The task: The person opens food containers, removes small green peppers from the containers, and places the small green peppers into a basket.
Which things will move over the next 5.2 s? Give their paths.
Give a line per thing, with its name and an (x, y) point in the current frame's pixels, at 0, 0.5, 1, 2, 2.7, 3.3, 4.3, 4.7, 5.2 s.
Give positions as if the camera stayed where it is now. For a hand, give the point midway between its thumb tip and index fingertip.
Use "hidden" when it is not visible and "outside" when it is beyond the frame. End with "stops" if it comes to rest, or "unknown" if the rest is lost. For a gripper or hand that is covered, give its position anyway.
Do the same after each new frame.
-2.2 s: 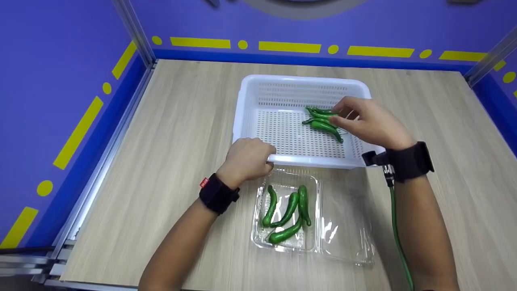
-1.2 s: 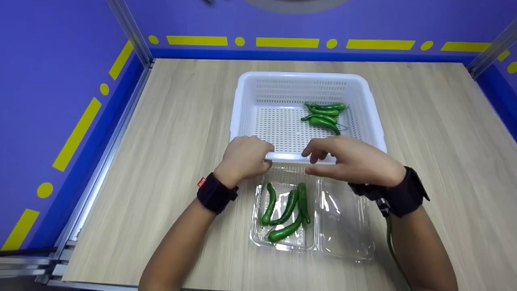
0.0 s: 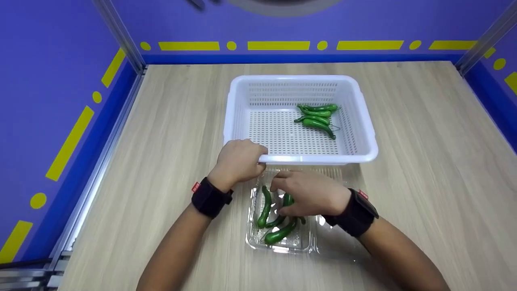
dark green pepper with curved tip: (282, 215) (282, 215) (284, 214) (282, 213) (286, 207) (290, 188) (297, 162) (304, 156) (313, 140)
right hand: (281, 206) (282, 208) (286, 209) (292, 208) (293, 208) (298, 190) (307, 167) (312, 161) (324, 145)

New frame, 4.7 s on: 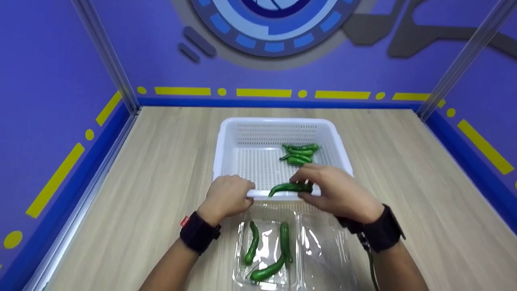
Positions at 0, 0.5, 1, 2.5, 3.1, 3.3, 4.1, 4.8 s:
dark green pepper with curved tip: (289, 187) (297, 173) (302, 163) (300, 164) (300, 169) (300, 170) stops
right hand: (297, 194) (307, 179) (310, 170) (310, 169) (316, 169) (316, 170) unknown

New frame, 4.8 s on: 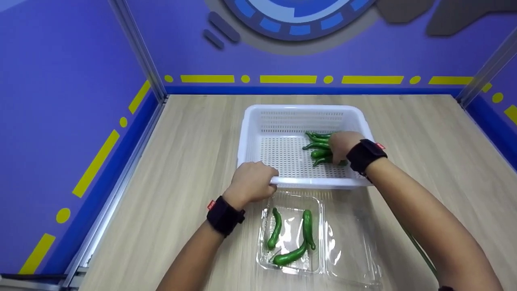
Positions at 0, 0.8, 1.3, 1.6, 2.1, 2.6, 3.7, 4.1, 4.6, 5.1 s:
green pepper with bulbous end: (292, 255) (292, 255) (292, 255) (292, 255) (292, 255) (292, 255) (287, 240) (286, 239) (284, 237) (283, 231)
right hand: (342, 161) (344, 159) (335, 151) (326, 148) (302, 213) (306, 247) (301, 237) (299, 235) (297, 234) (301, 230)

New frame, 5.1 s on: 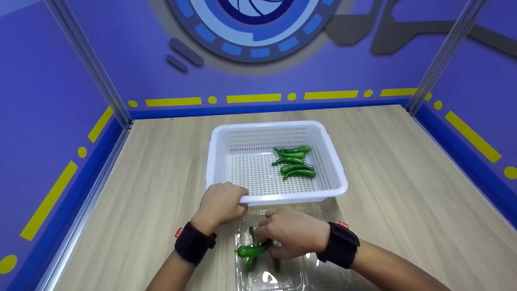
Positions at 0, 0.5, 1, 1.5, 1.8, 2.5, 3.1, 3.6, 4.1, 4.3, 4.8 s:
green pepper with bulbous end: (256, 251) (256, 246) (254, 239) (262, 220) (267, 205) (280, 174) (287, 170) (290, 166) stops
right hand: (274, 248) (273, 246) (271, 240) (277, 224) (283, 212) (297, 183) (303, 179) (305, 175) (305, 173) stops

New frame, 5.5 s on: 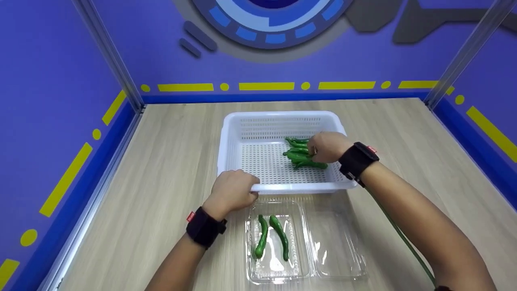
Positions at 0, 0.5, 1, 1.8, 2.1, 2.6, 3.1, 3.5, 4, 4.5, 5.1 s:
green pepper with bulbous end: (303, 158) (301, 161) (302, 165) (302, 167) stops
right hand: (319, 161) (319, 162) (319, 163) (318, 165) (314, 164) (313, 156) (308, 155) (305, 167) (304, 180) (299, 195) (291, 215)

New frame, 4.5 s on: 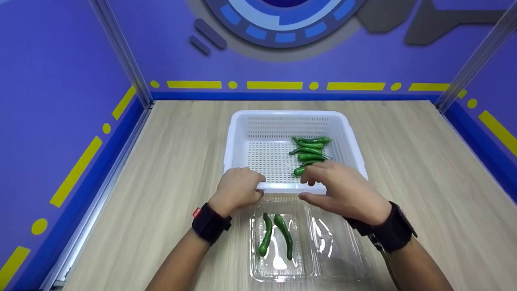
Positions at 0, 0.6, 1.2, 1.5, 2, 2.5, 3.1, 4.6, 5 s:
long slender green pepper: (287, 234) (287, 234) (287, 234) (287, 234) (287, 234) (288, 234) (288, 233) (285, 225) (285, 223)
right hand: (305, 194) (296, 214) (292, 232) (291, 234) (291, 235) (293, 237) (287, 235) (285, 229) (292, 227)

